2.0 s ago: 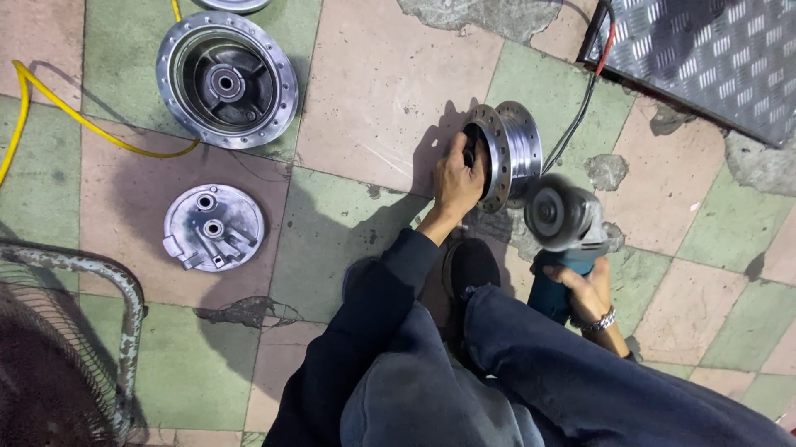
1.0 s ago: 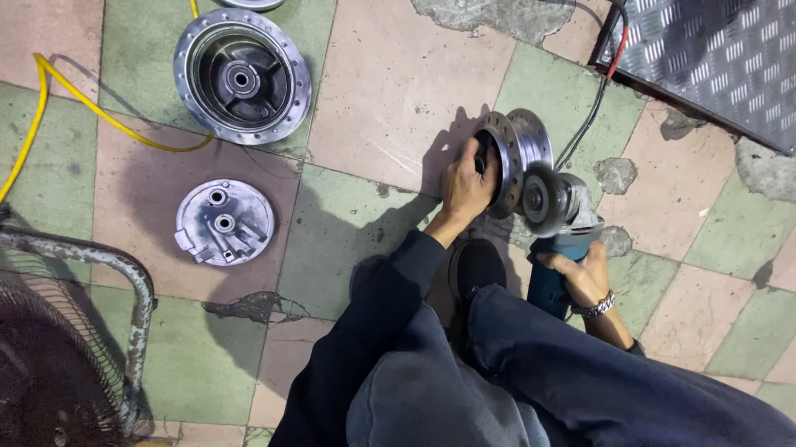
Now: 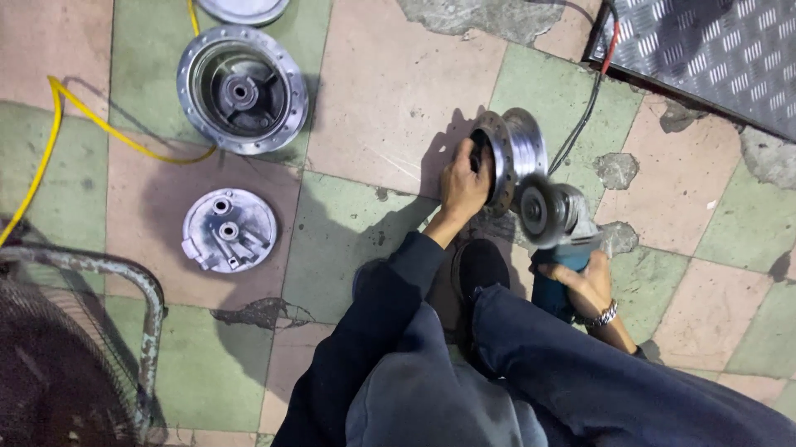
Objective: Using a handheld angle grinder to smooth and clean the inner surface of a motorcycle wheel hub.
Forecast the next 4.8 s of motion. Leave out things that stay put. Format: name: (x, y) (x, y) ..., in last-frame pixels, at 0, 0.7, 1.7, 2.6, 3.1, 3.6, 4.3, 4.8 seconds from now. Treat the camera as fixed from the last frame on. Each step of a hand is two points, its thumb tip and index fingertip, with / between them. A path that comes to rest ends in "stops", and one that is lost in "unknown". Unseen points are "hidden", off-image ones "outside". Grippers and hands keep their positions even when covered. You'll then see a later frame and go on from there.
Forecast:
small silver wheel hub: (510, 159) (495, 162) (514, 163) (507, 158) (490, 163) (491, 164) (515, 167) (512, 161)
teal angle grinder: (565, 246) (565, 258) (561, 246) (566, 256) (563, 261) (559, 264) (561, 250) (564, 256)
left hand: (488, 151)/(482, 151) (475, 151)/(478, 150) (492, 157)/(485, 153) (488, 148)/(483, 149) (470, 150)/(472, 155) (472, 151)/(474, 153) (494, 166)/(487, 158) (489, 157)/(482, 152)
right hand: (539, 265)/(553, 255) (541, 286)/(549, 260) (534, 262)/(546, 252) (541, 278)/(552, 267) (541, 287)/(550, 265) (538, 288)/(546, 264) (532, 268)/(543, 257) (536, 273)/(549, 267)

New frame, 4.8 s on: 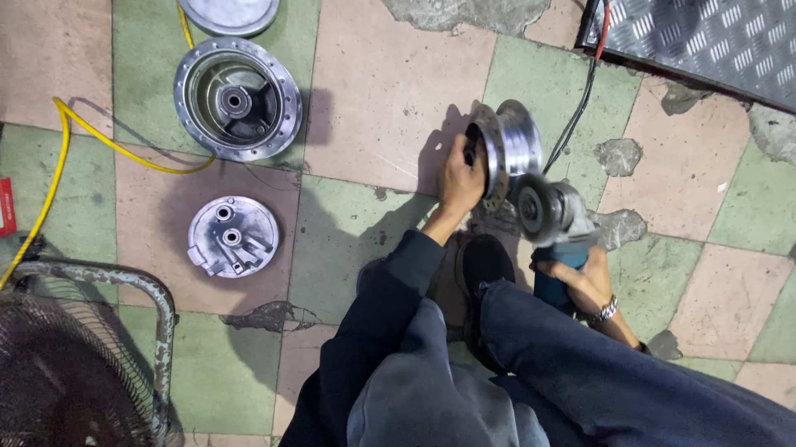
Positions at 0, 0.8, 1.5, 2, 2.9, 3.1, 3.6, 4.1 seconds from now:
small silver wheel hub: (504, 150) (485, 147) (490, 152) (489, 145) (457, 157) (457, 157) (455, 156) (462, 153)
teal angle grinder: (563, 243) (562, 242) (557, 219) (547, 237) (566, 243) (567, 244) (564, 244) (559, 249)
left hand: (480, 148)/(473, 144) (460, 138)/(457, 141) (466, 152)/(460, 146) (460, 144)/(458, 140) (435, 168)/(443, 158) (435, 168)/(442, 159) (436, 161)/(442, 154) (441, 154)/(445, 149)
right hand: (535, 262)/(550, 255) (536, 266)/(547, 242) (528, 242)/(541, 226) (515, 255)/(535, 242) (539, 268)/(550, 246) (539, 267)/(552, 245) (536, 269)/(549, 247) (536, 274)/(548, 248)

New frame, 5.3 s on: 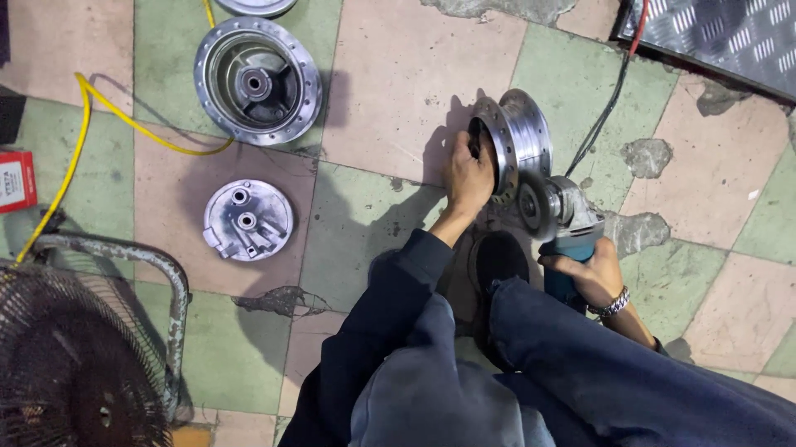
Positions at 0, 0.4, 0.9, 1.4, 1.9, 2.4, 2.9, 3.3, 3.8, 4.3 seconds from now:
small silver wheel hub: (510, 145) (514, 150) (523, 150) (521, 135) (471, 156) (473, 145) (472, 152) (477, 153) (464, 138) (468, 131)
teal angle grinder: (571, 237) (574, 217) (579, 220) (573, 230) (578, 234) (582, 244) (574, 249) (569, 251) stops
left hand: (486, 141)/(478, 139) (487, 138)/(481, 147) (494, 140)/(489, 147) (490, 126)/(486, 139) (459, 197)/(465, 197) (461, 153)/(454, 124) (459, 174)/(454, 132) (464, 173)/(462, 129) (453, 153)/(449, 120) (469, 153)/(462, 121)
right hand: (542, 262)/(556, 239) (546, 246)/(562, 226) (548, 243)/(561, 233) (540, 249)/(559, 238) (547, 261)/(564, 252) (551, 263)/(565, 251) (546, 271)/(560, 250) (545, 275)/(556, 249) stops

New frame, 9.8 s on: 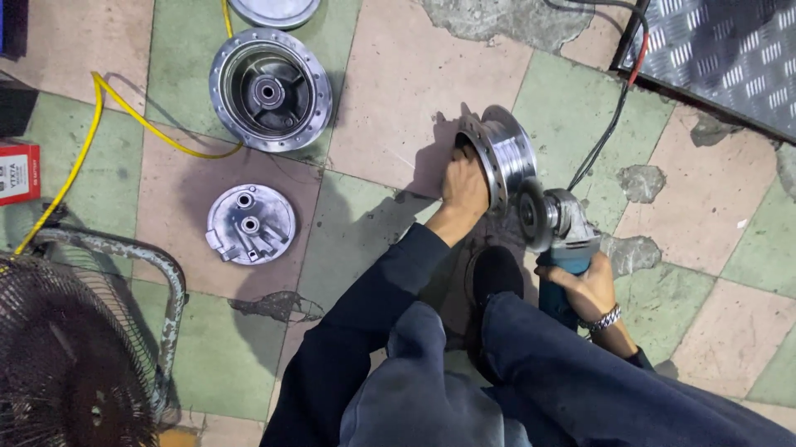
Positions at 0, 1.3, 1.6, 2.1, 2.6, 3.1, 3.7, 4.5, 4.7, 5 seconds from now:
small silver wheel hub: (496, 158) (499, 160) (518, 191) (502, 174) (502, 179) (504, 188) (507, 172) (507, 182) (507, 187) (511, 188)
teal angle grinder: (565, 247) (568, 243) (587, 221) (574, 257) (575, 259) (577, 247) (575, 255) (578, 246) (576, 243) (583, 243)
left hand: (486, 166)/(477, 161) (485, 166)/(479, 162) (499, 194)/(492, 188) (487, 180)/(487, 163) (494, 187)/(485, 181) (496, 189)/(487, 187) (497, 173)/(486, 179) (496, 180)/(491, 183) (498, 184)/(494, 188) (503, 182)/(501, 189)
right hand: (538, 270)/(555, 251) (540, 264)/(556, 248) (560, 248)/(577, 237) (547, 279)/(563, 267) (549, 282)/(565, 263) (547, 271)/(565, 255) (548, 283)/(567, 264) (551, 271)/(568, 252) (545, 263)/(565, 248) (555, 269)/(575, 255)

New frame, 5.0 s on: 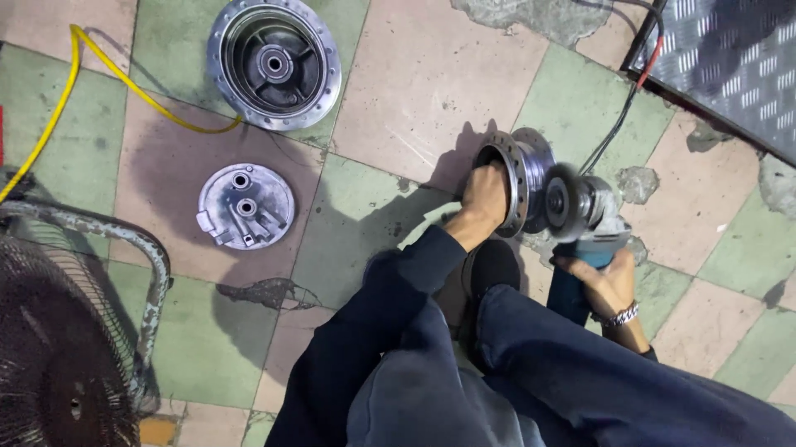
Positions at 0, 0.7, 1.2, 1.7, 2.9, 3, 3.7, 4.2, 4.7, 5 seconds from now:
small silver wheel hub: (516, 180) (516, 162) (513, 169) (516, 170) (517, 171) (519, 171) (516, 165) (508, 168) (525, 176) (538, 177)
teal angle grinder: (587, 240) (580, 252) (586, 243) (590, 238) (591, 237) (593, 233) (587, 255) (586, 262) (601, 266) (606, 273)
left hand: (509, 174)/(506, 180) (509, 162)/(506, 168) (513, 174)/(506, 174) (514, 178)/(507, 176) (516, 163)/(507, 172) (517, 165)/(508, 174) (519, 161)/(507, 170) (515, 174)/(499, 182) (476, 226)/(470, 223) (552, 150)/(557, 141)
right hand: (558, 265)/(577, 251) (548, 270)/(571, 257) (554, 269)/(574, 249) (556, 261)/(574, 244) (559, 257)/(577, 245) (563, 256)/(581, 243) (556, 276)/(571, 260) (561, 284)/(572, 267) (570, 283)/(581, 270) (577, 287)/(587, 276)

